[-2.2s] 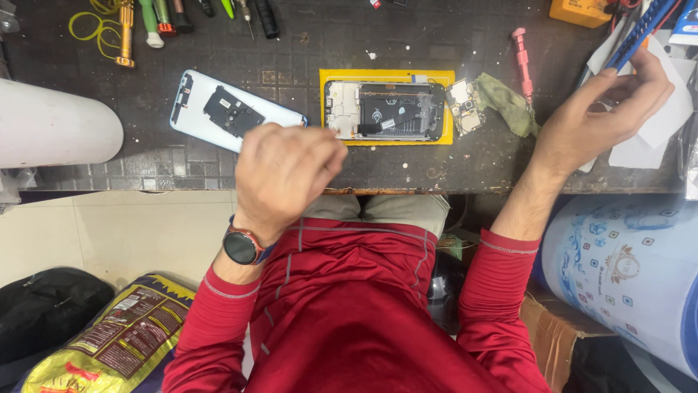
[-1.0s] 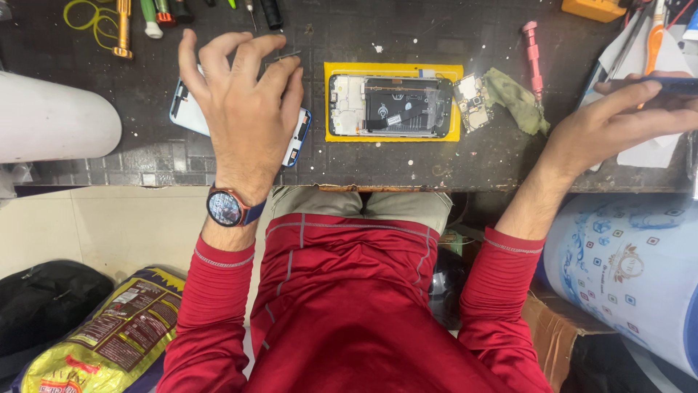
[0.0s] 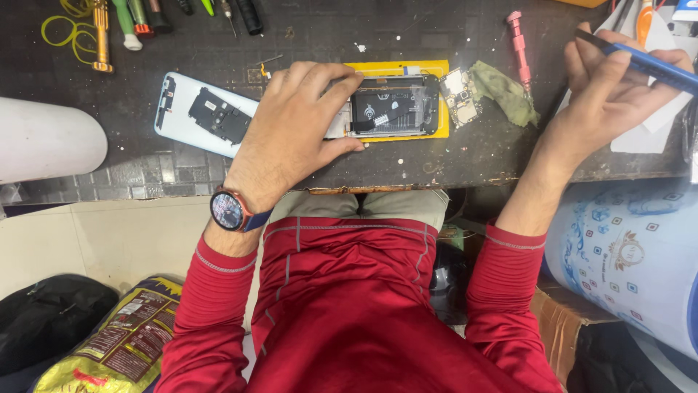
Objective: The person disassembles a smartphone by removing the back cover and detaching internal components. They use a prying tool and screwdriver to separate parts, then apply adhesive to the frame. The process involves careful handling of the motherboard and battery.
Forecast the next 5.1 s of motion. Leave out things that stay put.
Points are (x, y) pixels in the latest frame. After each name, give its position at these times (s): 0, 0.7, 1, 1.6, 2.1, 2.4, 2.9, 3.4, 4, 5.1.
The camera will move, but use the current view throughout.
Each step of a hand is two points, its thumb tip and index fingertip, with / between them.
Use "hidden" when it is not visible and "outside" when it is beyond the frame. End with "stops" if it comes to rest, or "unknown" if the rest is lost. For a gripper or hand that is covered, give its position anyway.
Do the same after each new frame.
blue-handled precision tool: (646, 62) (476, 159) (460, 138) (456, 141) (448, 153) (457, 122) (435, 177) (453, 117) (452, 101) (453, 107)
right hand: (622, 52)/(676, 47) (407, 149)/(426, 139) (399, 138)/(414, 127) (394, 138)/(409, 127) (393, 139)/(405, 132) (393, 131)/(406, 121) (386, 141)/(395, 138) (389, 128)/(401, 117) stops

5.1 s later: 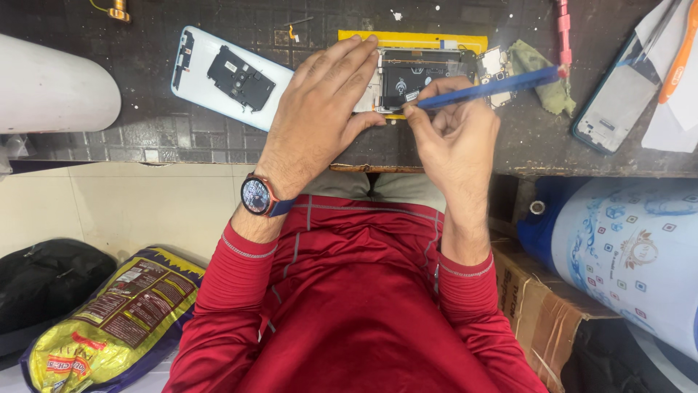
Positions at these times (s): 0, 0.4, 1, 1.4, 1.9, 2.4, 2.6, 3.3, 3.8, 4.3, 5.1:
blue-handled precision tool: (482, 90) (471, 130) (473, 119) (477, 95) (468, 137) (468, 130) (470, 117) (469, 114) (518, 143) (374, 143) (365, 108)
left hand: (384, 124)/(374, 52) (384, 123)/(376, 52) (384, 124)/(374, 51) (383, 124)/(373, 51) (383, 124)/(373, 51) (383, 124)/(373, 51) (383, 124)/(374, 51) (381, 123)/(372, 49) (381, 124)/(373, 50) (352, 129)/(372, 50) (354, 120)/(372, 53)
right hand: (409, 105)/(423, 97) (408, 113)/(421, 111) (408, 111)/(422, 106) (408, 106)/(420, 98) (403, 115)/(421, 115) (403, 115)/(412, 112) (404, 114)/(411, 111) (402, 113)/(408, 109) (434, 127)/(426, 125) (390, 128)/(401, 114) (392, 127)/(403, 119)

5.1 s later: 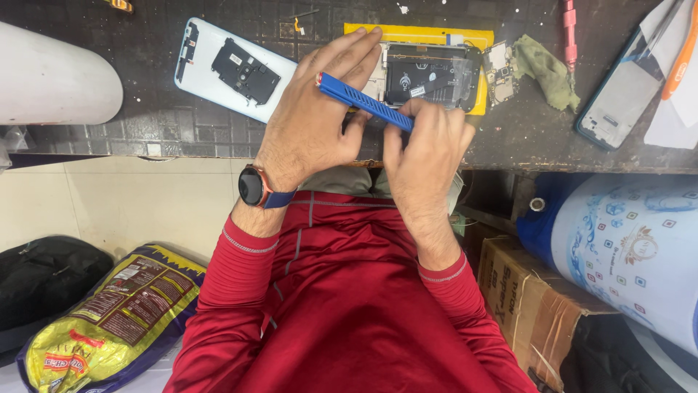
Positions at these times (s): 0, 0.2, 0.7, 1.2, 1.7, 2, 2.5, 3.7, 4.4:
blue-handled precision tool: (369, 104) (367, 102) (370, 97) (365, 94) (367, 95) (366, 91) (372, 82) (353, 107) (355, 92)
right hand: (396, 122)/(407, 115) (393, 125)/(405, 115) (387, 120)/(402, 111) (390, 120)/(402, 109) (389, 119)/(400, 109) (391, 119)/(401, 109) (393, 113)/(402, 105) (378, 120)/(381, 101) (386, 109)/(390, 100)

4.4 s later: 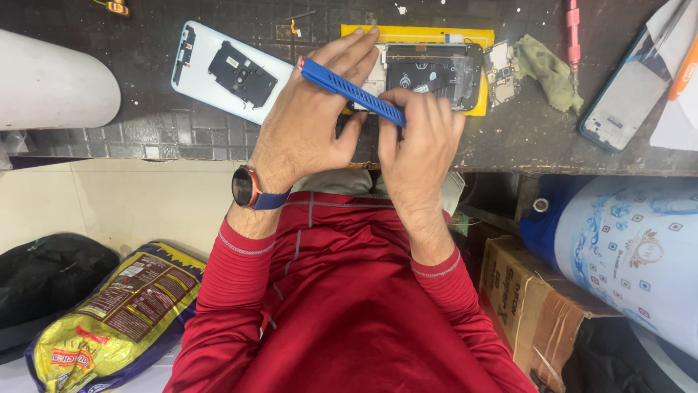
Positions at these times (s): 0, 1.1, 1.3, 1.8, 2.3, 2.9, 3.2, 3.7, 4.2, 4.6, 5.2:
blue-handled precision tool: (354, 93) (369, 76) (368, 76) (370, 77) (373, 74) (360, 91) (359, 89) (354, 81) (353, 75) (354, 72) (359, 68)
left hand: (354, 120)/(374, 48) (358, 120)/(375, 57) (359, 120)/(374, 59) (358, 120)/(375, 58) (360, 121)/(374, 67) (357, 122)/(376, 53) (355, 120)/(377, 51) (358, 120)/(377, 52) stops

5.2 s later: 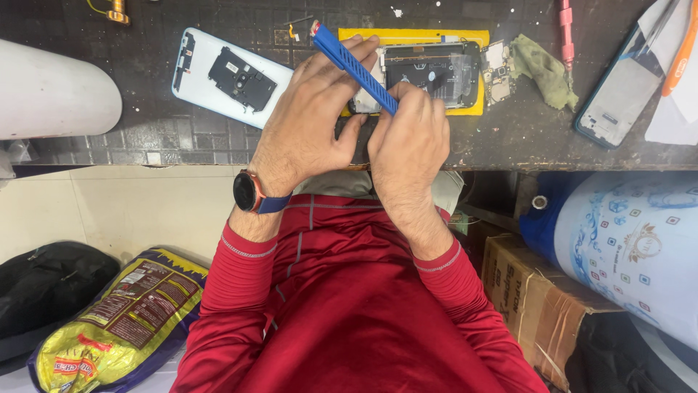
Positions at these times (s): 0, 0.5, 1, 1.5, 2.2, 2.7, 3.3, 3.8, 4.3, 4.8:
blue-handled precision tool: (357, 70) (362, 74) (415, 83) (454, 86) (446, 95) (436, 102) (439, 100) (424, 113) (444, 112) (422, 115)
thin dark flex cable strip: hidden hidden hidden (388, 112) (407, 115) (403, 114) (401, 115) (400, 111) (385, 96) (377, 108)
left hand: (354, 122)/(373, 59) (355, 122)/(372, 60) (357, 120)/(381, 59) (358, 108)/(371, 88) (406, 129)/(398, 116) (398, 127)/(389, 124) (393, 127)/(386, 130) (403, 122)/(392, 116) (379, 99)/(382, 91) (368, 109)/(371, 101)
right hand: (389, 109)/(397, 94) (392, 107)/(400, 96) (405, 102)/(408, 107) (425, 109)/(420, 112) (421, 115)/(416, 117) (414, 118)/(414, 121) (417, 122)/(417, 107) (408, 121)/(413, 120) (422, 125)/(417, 125) (412, 125)/(406, 128)

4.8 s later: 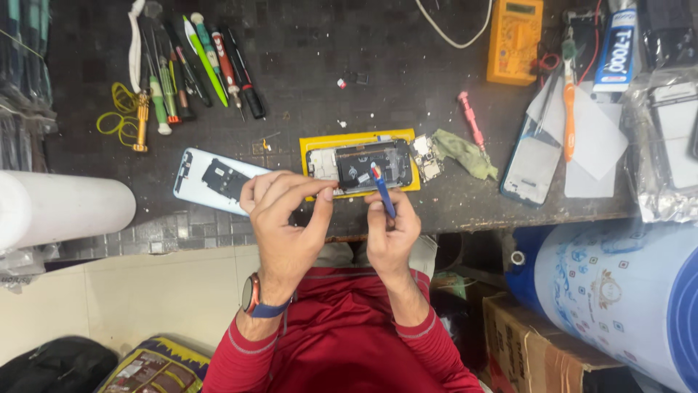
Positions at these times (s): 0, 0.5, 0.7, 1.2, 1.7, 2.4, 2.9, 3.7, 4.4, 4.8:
blue-handled precision tool: (384, 192) (381, 196) (386, 198) (405, 216) (395, 212) (383, 216) (391, 222) (470, 132) (467, 137) (494, 138)
thin dark flex cable strip: (338, 191) (317, 186) (308, 181) (293, 149) (299, 82) (291, 43) (285, 17) stops
left hand: (329, 193)/(330, 187) (308, 189)/(308, 185) (298, 185)/(298, 181) (286, 152)/(285, 149) (296, 89)/(295, 88) outside (265, 60)/(263, 54) (373, 288)/(375, 284) (329, 223)/(324, 208) (340, 200)/(332, 157)
right hand: (376, 201)/(373, 204) (374, 202)/(370, 205) (377, 203)/(373, 205) (389, 211)/(384, 212) (384, 207)/(380, 208) (378, 215)/(375, 211) (383, 216)/(379, 214) (464, 172)/(474, 152) (468, 175)/(477, 154) (491, 181)/(502, 161)

